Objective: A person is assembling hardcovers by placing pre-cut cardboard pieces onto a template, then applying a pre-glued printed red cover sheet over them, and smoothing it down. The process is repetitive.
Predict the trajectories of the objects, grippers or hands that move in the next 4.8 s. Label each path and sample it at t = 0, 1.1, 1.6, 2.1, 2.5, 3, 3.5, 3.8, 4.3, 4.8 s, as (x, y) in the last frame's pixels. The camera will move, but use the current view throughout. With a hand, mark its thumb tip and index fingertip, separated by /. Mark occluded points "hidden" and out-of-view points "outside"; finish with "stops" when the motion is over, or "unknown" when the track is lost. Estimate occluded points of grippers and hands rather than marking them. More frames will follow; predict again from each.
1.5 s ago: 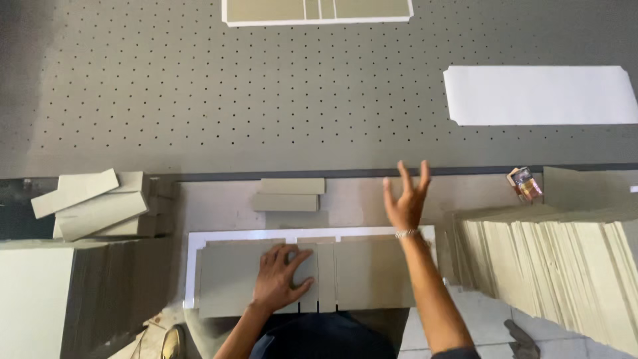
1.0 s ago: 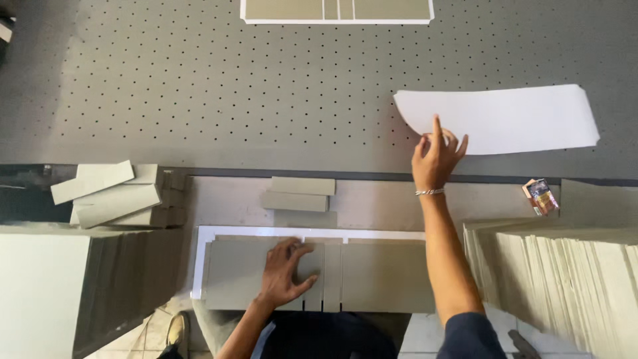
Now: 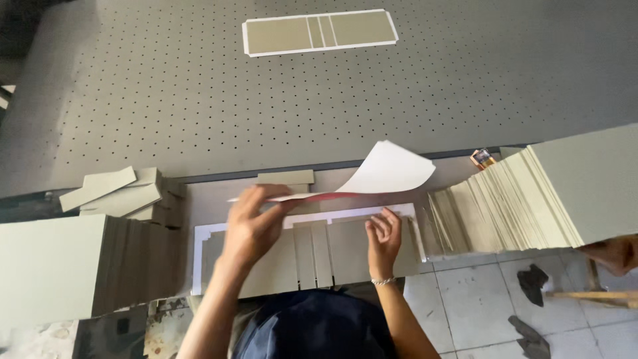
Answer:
red cover sheet with white back: (344, 189) (321, 237) (323, 235) (312, 247) (304, 253) (300, 251) (280, 242) (290, 229) (302, 238) (303, 235)
left hand: (292, 203)/(296, 210) (181, 251)/(188, 232) (187, 255)/(192, 237) (202, 258)/(204, 247) (205, 260)/(208, 240) (204, 254)/(212, 234) (213, 251)/(209, 234) (210, 251)/(211, 230) (337, 248)/(329, 221) (311, 287)/(316, 261)
right hand: (366, 223)/(384, 210) (410, 226)/(409, 217) (412, 228)/(410, 218) (410, 230)/(407, 222) (413, 232)/(410, 222) (413, 231)/(409, 220) (357, 220)/(367, 218) (270, 255)/(267, 228) (367, 223)/(379, 200) (322, 287)/(312, 255)

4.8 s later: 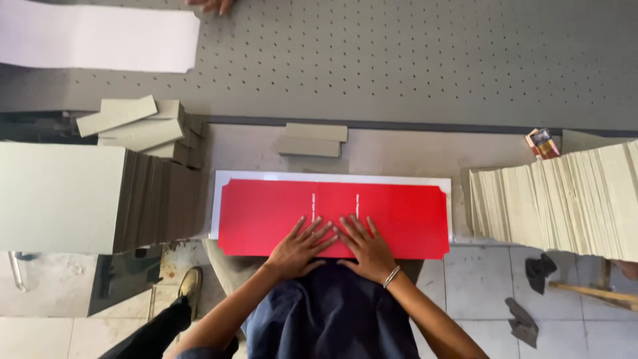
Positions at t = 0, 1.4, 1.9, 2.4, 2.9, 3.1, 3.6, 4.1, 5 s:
red cover sheet with white back: (334, 217) (335, 50) (490, 74) stops
large grey cardboard panel: hidden (280, 30) (475, 72) stops
large grey cardboard panel: hidden (395, 52) (570, 70) (570, 70) (570, 70) (570, 70) (570, 70) (570, 70) hidden
narrow cardboard spine strip: hidden (331, 39) (524, 66) (524, 66) (524, 66) (524, 66) (524, 66) (524, 66) hidden
narrow cardboard spine strip: hidden (347, 41) (541, 66) (541, 66) (541, 66) (541, 66) (541, 66) (541, 66) hidden
large grey cardboard panel: hidden hidden hidden outside (600, 236) (471, 220) (407, 222) stops
large grey cardboard panel: hidden hidden hidden hidden hidden hidden (78, 199) (78, 199) (229, 202)
left hand: (329, 263)/(338, 238) (281, 100)/(277, 82) (296, 125)/(286, 95) unknown
right hand: (338, 263)/(332, 230) (385, 102)/(396, 78) (402, 158)/(417, 135) (605, 252)/outside (526, 268)/(552, 266) (438, 251)/(423, 245) (388, 247)/(372, 242) stops

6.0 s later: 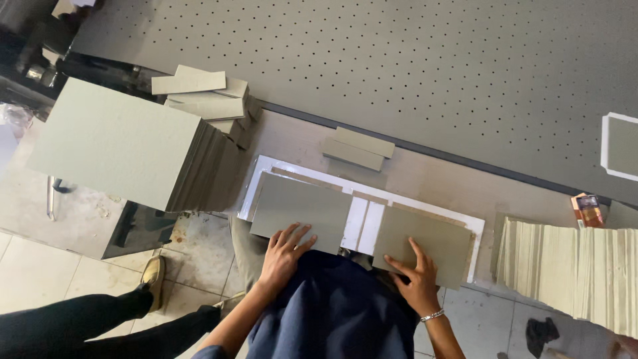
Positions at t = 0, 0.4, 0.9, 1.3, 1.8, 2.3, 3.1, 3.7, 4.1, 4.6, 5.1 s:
narrow cardboard spine strip: (353, 155) (353, 155) (353, 155) (359, 156) (355, 157) (344, 217) (351, 225) (351, 226) stops
narrow cardboard spine strip: (365, 142) (365, 142) (365, 142) (362, 140) (371, 139) (381, 226) (369, 230) (368, 232) stops
left hand: (299, 249)/(314, 238) (333, 234)/(335, 207) (333, 231)/(334, 204) (338, 169)/(340, 146) (324, 159)/(342, 143) (338, 248)/(345, 220) (353, 243)/(356, 219) (352, 230)/(356, 213) (317, 206)/(307, 190) (313, 201)/(301, 188) (312, 202)/(302, 191)
right hand: (392, 275)/(386, 258) (378, 241)/(393, 217) (383, 225)/(393, 210) (384, 157)/(379, 134) (391, 159)/(389, 140) (373, 253)/(386, 222) (364, 243)/(374, 229) (364, 235)/(379, 209) (411, 235)/(453, 217) (375, 144)/(393, 116) (369, 105)/(367, 77)

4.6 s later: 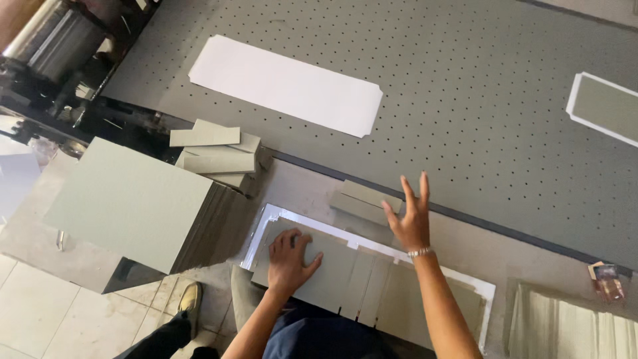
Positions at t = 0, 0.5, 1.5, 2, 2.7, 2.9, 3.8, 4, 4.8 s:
red cover sheet with white back: (285, 86) (314, 98) (499, 293) (400, 320) (398, 304) (393, 301) (371, 302) (364, 302) (362, 298)
large grey cardboard panel: (304, 264) (303, 265) (343, 278) (343, 278) hidden hidden hidden hidden hidden
left hand: (320, 254)/(309, 241) (319, 256)/(310, 243) (298, 218)/(295, 187) (253, 249)/(270, 236) (264, 229)/(271, 219) (262, 228)/(272, 218) (268, 235)/(279, 226) stops
right hand: (385, 203)/(403, 178) (380, 162)/(379, 137) outside (483, 317)/(482, 305) (486, 320)/(487, 305) (485, 320)/(486, 306) (480, 320)/(486, 311) (480, 319)/(486, 310) (475, 318)/(483, 309)

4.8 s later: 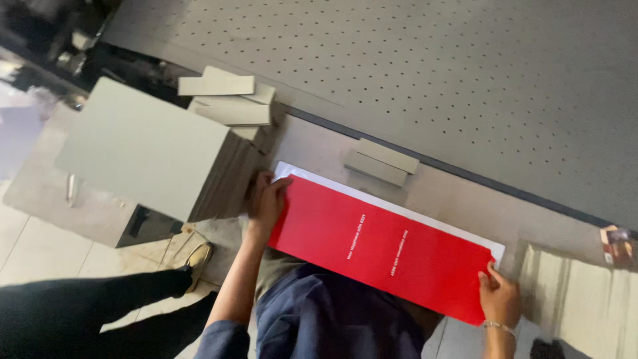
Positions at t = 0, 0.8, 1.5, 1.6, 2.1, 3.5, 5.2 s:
red cover sheet with white back: (379, 245) (384, 243) (382, 241) (380, 244) (383, 244) (440, 88) outside
large grey cardboard panel: hidden hidden hidden hidden hidden (502, 105) outside
large grey cardboard panel: hidden hidden hidden hidden hidden (386, 68) outside
narrow cardboard spine strip: hidden hidden hidden hidden hidden (435, 84) outside
narrow cardboard spine strip: hidden hidden hidden hidden hidden (450, 89) outside
left hand: (280, 189)/(291, 182) (304, 192)/(305, 174) (327, 203)/(316, 177) (326, 203)/(315, 176) (368, 276)/(383, 269) (364, 117)/(361, 92) (318, 218)/(321, 208)
right hand: (481, 273)/(489, 266) (458, 248)/(486, 233) (345, 240)/(358, 218) (346, 247)/(355, 226) (383, 280)/(383, 255) (467, 141)/(490, 126) outside

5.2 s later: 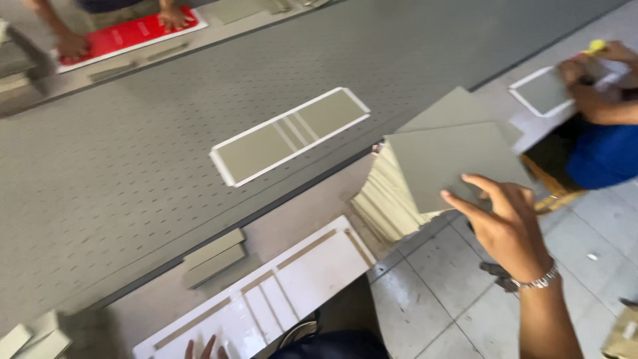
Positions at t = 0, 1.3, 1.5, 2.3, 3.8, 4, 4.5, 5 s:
large grey cardboard panel: (454, 165) (313, 277) (311, 278) (315, 271) (307, 281) stops
large grey cardboard panel: hidden outside outside outside (205, 353) (215, 349) stops
left hand: (219, 350)/(214, 340) outside outside outside (239, 358)/(231, 338) (236, 324)/(232, 316) (197, 277)/(204, 266) (193, 286)/(200, 257)
right hand: (477, 201)/(447, 195) (335, 301)/(310, 304) (336, 300)/(308, 303) (343, 300)/(317, 294) (319, 319)/(314, 304) (310, 308)/(311, 302) (242, 242)/(231, 235) (243, 247)/(233, 235)

